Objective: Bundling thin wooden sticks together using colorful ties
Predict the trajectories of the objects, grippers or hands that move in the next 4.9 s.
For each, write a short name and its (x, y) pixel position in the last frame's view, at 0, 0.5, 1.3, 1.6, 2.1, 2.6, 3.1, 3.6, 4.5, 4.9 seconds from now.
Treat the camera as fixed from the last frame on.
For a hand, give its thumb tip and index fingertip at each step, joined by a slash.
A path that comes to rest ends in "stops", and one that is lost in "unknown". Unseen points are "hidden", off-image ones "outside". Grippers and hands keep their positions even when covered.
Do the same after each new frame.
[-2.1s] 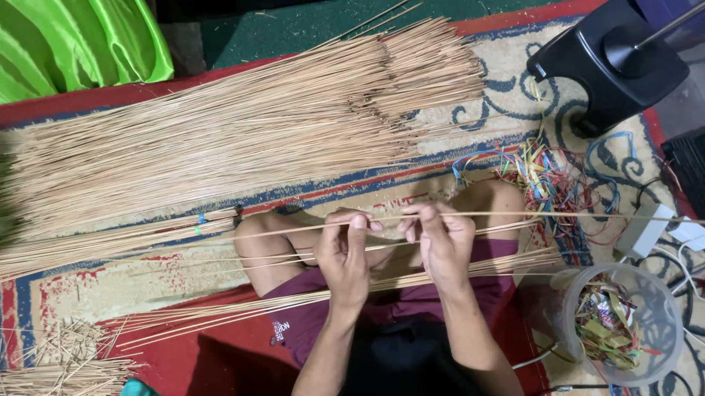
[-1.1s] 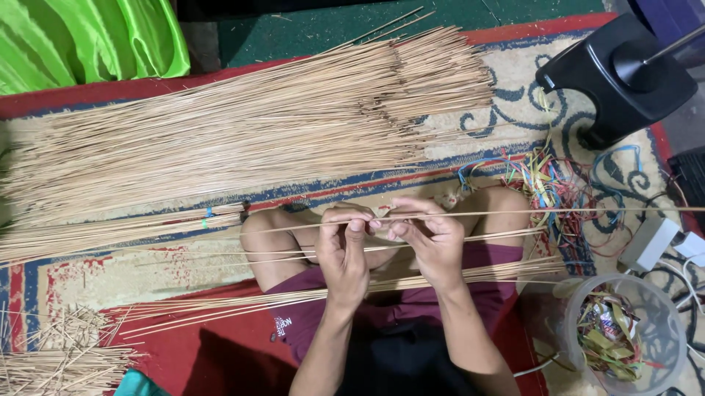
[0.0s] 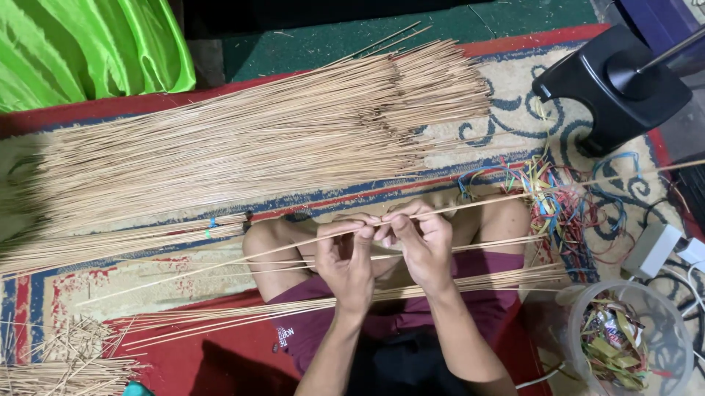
long thin wooden stick: (391, 222) (375, 228) (377, 226) (375, 229) (376, 225) (377, 221) (375, 223) (366, 214) (364, 220) (361, 221)
left hand: (368, 224)/(363, 227) (352, 220)/(348, 226) (351, 220)/(339, 211) (366, 224)/(355, 207) (371, 223)/(354, 221) (351, 218)/(331, 216) (367, 222)/(345, 227) (333, 212)/(314, 221) (346, 214)/(322, 224) (343, 217)/(325, 224)
right hand: (396, 217)/(384, 221) (385, 224)/(378, 227) (394, 227)/(388, 224) (417, 212)/(402, 221) (390, 227)/(395, 222) (394, 218)/(385, 220) (390, 217)/(388, 222) (381, 225)/(376, 219) (394, 213)/(379, 218) (392, 217)/(382, 224)

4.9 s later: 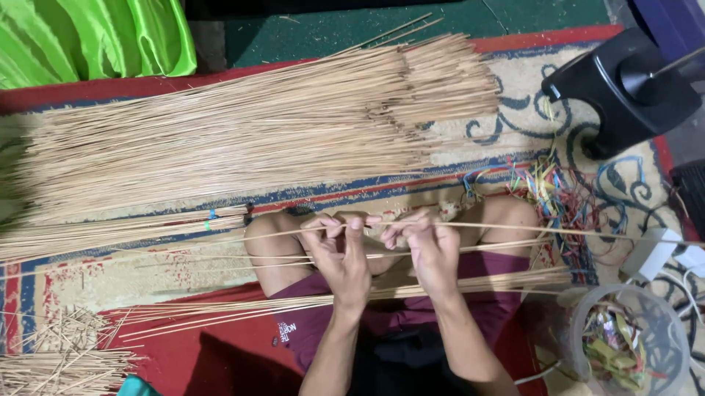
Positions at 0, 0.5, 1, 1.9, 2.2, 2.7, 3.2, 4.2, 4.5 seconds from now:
long thin wooden stick: (372, 223) (356, 229) (368, 218) (378, 220) (376, 221) (382, 215) (389, 217) (382, 224) (376, 228)
left hand: (354, 219)/(335, 226) (369, 228)/(339, 233) (354, 215)/(331, 219) (357, 218)/(355, 220) (360, 217)/(356, 222) (370, 211)/(355, 212) (366, 211)/(340, 215) (361, 221)/(343, 225) (358, 223)/(335, 231)
right hand: (406, 221)/(394, 227) (402, 217)/(392, 224) (399, 220)/(387, 209) (405, 219)/(401, 211) (392, 220)/(389, 218) (415, 211)/(401, 211) (408, 214)/(404, 206) (420, 217)/(420, 214) (414, 222)/(408, 218)

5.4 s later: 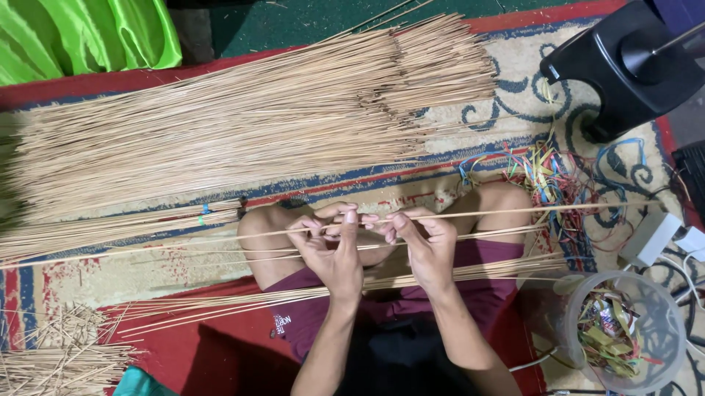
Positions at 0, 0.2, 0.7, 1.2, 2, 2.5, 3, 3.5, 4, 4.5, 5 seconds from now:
left hand: (345, 213)/(314, 226) (356, 215)/(314, 226) (374, 220)/(329, 230) (382, 217)/(338, 216) (367, 216)/(330, 215) (358, 215)/(328, 221) (369, 218)/(349, 219) (356, 208)/(344, 218) (373, 217)/(380, 222) (375, 218)/(371, 200) (381, 220)/(385, 216)
right hand: (398, 216)/(387, 216) (391, 220)/(384, 220) (415, 206)/(402, 244) (414, 211)/(408, 223) (408, 211)/(400, 214) (405, 219)/(395, 219) (419, 209)/(409, 208) (399, 219)/(392, 219) (427, 209)/(418, 206) (439, 207)/(429, 205) (410, 211)/(407, 212)

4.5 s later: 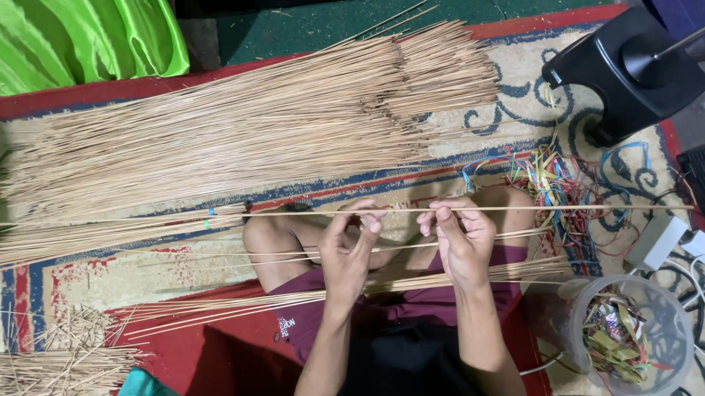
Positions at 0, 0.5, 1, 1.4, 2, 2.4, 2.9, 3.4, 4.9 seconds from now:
long thin wooden stick: (350, 212) (354, 228) (348, 218) (352, 219) (345, 229) (348, 238) (326, 232) (311, 231) (299, 225)
left hand: (378, 219)/(374, 201) (384, 222)/(388, 217) (352, 216)/(360, 214) (373, 216)/(368, 215) (363, 222)/(333, 229) (358, 235)/(331, 232) (362, 223)/(356, 224) (360, 220)/(356, 221) (366, 216)/(351, 219)
right hand: (441, 209)/(431, 207) (412, 213)/(410, 214) (397, 222)/(394, 217) (423, 210)/(411, 210) (411, 220)/(397, 220) (410, 221)/(401, 224) (406, 221)/(398, 221) (410, 213)/(402, 209) (412, 224)/(409, 222)

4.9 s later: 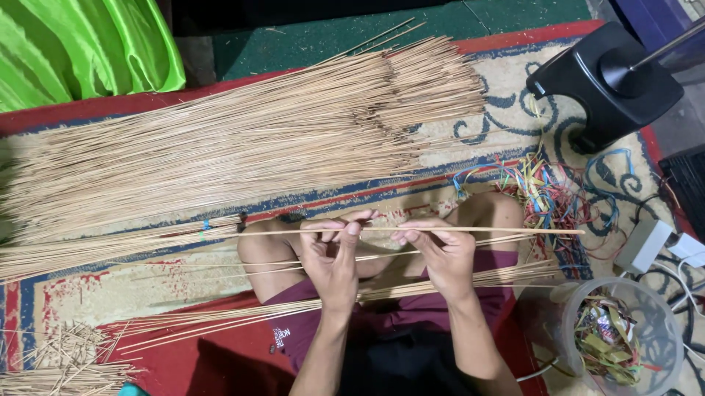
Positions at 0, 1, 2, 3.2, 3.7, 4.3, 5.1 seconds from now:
long thin wooden stick: (292, 232) (273, 239) (235, 238) (227, 240) (228, 240) (224, 230) (223, 236)
left hand: (357, 222)/(342, 225) (362, 223)/(356, 223) (346, 221)/(345, 216) (326, 229)/(319, 218) (309, 233)/(306, 226) (302, 230)/(299, 226) (298, 234)/(293, 230)
right hand: (402, 230)/(399, 228) (415, 220)/(406, 219) (408, 218)/(399, 219) (445, 223)/(408, 218) (415, 243)/(407, 231) (407, 229)/(396, 235) (414, 240)/(402, 229)

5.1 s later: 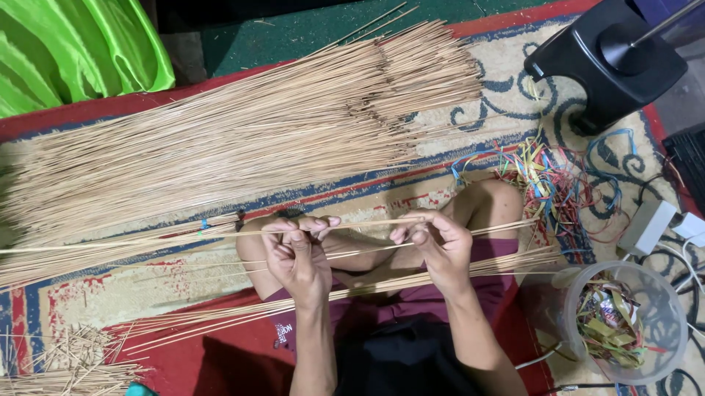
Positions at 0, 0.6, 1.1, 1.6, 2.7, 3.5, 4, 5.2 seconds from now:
long thin wooden stick: (215, 235) (214, 255) (215, 253) (217, 249) (219, 238) (212, 239) (226, 247) (237, 256)
left hand: (292, 231)/(287, 226) (303, 230)/(299, 231) (314, 229)/(311, 231) (310, 231)/(308, 231) (308, 230)/(306, 227) (290, 228)/(290, 225) (323, 227)/(323, 223) (348, 228)/(350, 229)
right hand: (409, 231)/(397, 221) (410, 203)/(400, 215) (424, 205)/(410, 209) (396, 222)/(389, 230) (424, 233)/(407, 201) (420, 216)/(416, 217) (417, 213)/(406, 211) (387, 245)/(384, 229)

